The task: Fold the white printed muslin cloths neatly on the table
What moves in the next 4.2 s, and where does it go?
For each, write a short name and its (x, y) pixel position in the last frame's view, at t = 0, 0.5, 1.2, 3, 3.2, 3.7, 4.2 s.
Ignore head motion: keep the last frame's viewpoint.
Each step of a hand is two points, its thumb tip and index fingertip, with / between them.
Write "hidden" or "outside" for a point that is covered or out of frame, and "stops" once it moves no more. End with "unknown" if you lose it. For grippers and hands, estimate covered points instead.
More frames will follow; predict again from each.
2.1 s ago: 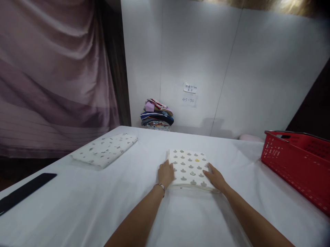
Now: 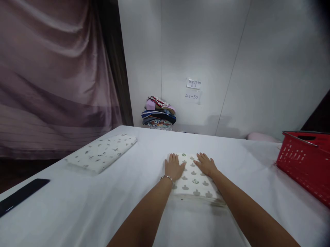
left hand: (184, 163)/(177, 155) (184, 163)/(178, 156) (175, 166)/(170, 160) (173, 169)/(165, 166) (173, 171)/(165, 166) (172, 171)/(165, 166) (170, 171)/(166, 167)
right hand: (195, 161)/(197, 155) (200, 167)/(200, 160) (211, 182)/(210, 174) (212, 180)/(210, 173) (205, 178)/(205, 169) (192, 186)/(190, 177) (169, 190)/(170, 173)

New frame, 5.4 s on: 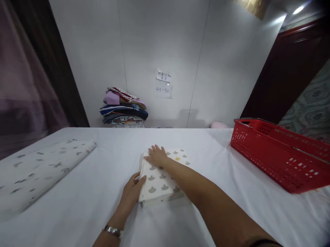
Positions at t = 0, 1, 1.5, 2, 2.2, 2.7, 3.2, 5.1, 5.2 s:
folded white cloth with grey mushroom print: (164, 176) (167, 173) (168, 172) (168, 175) (168, 176) (170, 175) (170, 184) (171, 188) (170, 190)
left hand: (146, 176)/(142, 173) (145, 176)/(142, 172) (144, 175)/(142, 172) (144, 176)/(140, 172) (144, 176)/(140, 172) (145, 177)/(140, 173) (145, 181)/(140, 175) (136, 174)/(135, 172) (133, 175)/(133, 174)
right hand: (144, 158)/(148, 150) (173, 158)/(174, 150) (188, 168)/(193, 158) (188, 174)/(187, 167) (189, 174)/(190, 165) (190, 175)/(192, 165) (192, 188)/(190, 177) (184, 170)/(185, 167) (183, 169)/(185, 164)

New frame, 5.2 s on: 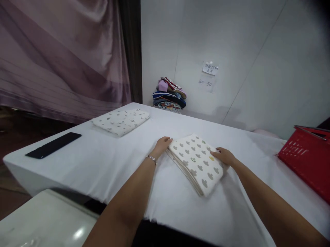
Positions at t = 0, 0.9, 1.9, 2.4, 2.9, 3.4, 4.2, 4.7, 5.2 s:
folded white cloth with grey mushroom print: (196, 161) (201, 158) (197, 161) (192, 154) stops
left hand: (173, 139)/(172, 140) (175, 158)/(183, 158) (177, 152)/(174, 154) (177, 141)/(170, 135) (192, 150)/(186, 143) (185, 148)/(180, 142) (184, 140)/(179, 137) (182, 141)/(177, 136) (179, 142)/(171, 136)
right hand: (212, 151)/(214, 149) (193, 175)/(189, 164) (213, 154)/(214, 149) (213, 159)/(211, 158) (216, 162)/(211, 160) (213, 159)/(212, 155) (205, 143)/(210, 142) unknown

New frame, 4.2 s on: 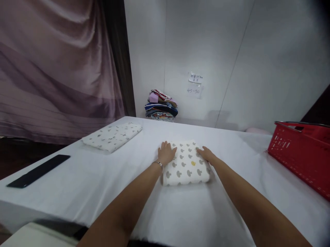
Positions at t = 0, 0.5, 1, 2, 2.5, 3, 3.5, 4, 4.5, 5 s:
folded white cloth with grey mushroom print: (185, 163) (183, 163) (185, 163) (175, 160) (172, 159) (175, 165) (176, 164) (177, 164) stops
left hand: (175, 149)/(171, 146) (174, 150)/(169, 146) (170, 151)/(162, 147) (171, 149)/(171, 143) (187, 163)/(186, 155) (183, 164)/(183, 156) (193, 167)/(192, 158) (201, 152)/(191, 159) (195, 154)/(192, 159) (198, 153)/(195, 161)

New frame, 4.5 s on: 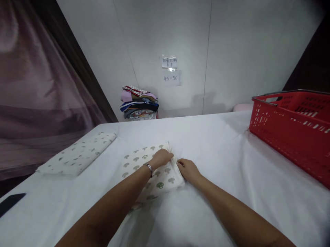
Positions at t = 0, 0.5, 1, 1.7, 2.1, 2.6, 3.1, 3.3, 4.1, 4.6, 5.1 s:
folded white cloth with grey mushroom print: (151, 172) (150, 171) (150, 172) (151, 173) (151, 173) (151, 171) (152, 171) (152, 172) (148, 173) (147, 177) (138, 171)
left hand: (171, 155)/(168, 162) (173, 154)/(171, 163) (171, 155)/(170, 159) (170, 151)/(168, 152) (169, 150)/(168, 154) (169, 150)/(171, 152) (172, 148)/(172, 151) (170, 149)/(171, 152) (171, 154)/(173, 147) (131, 165)/(125, 161) (136, 145)/(133, 139)
right hand: (177, 163)/(175, 165) (174, 162)/(175, 162) (175, 167)/(173, 160) (174, 167)/(171, 160) (174, 167)/(172, 160) (174, 167)/(172, 160) (175, 167)/(172, 160) (175, 167)/(173, 160) (166, 184)/(166, 170) (168, 184)/(166, 169) (127, 221)/(130, 190)

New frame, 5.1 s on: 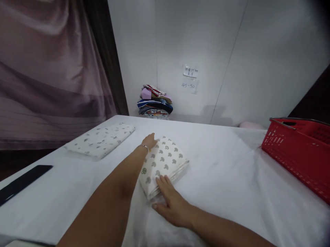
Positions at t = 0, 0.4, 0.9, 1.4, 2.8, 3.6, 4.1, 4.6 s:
folded white cloth with grey mushroom print: (162, 164) (159, 163) (160, 165) (159, 168) (157, 169) (159, 167) (159, 166) (179, 170)
left hand: (158, 140)/(156, 134) (171, 166)/(170, 155) (171, 153)/(168, 146) (169, 154)/(166, 147) (151, 159)/(146, 152) (140, 161)/(132, 159) unknown
right hand: (159, 206)/(160, 179) (186, 163)/(184, 155) (183, 165)/(182, 155) (182, 178)/(178, 165) (159, 153)/(160, 144) (176, 160)/(181, 150) (173, 156)/(173, 157) (195, 155)/(191, 151)

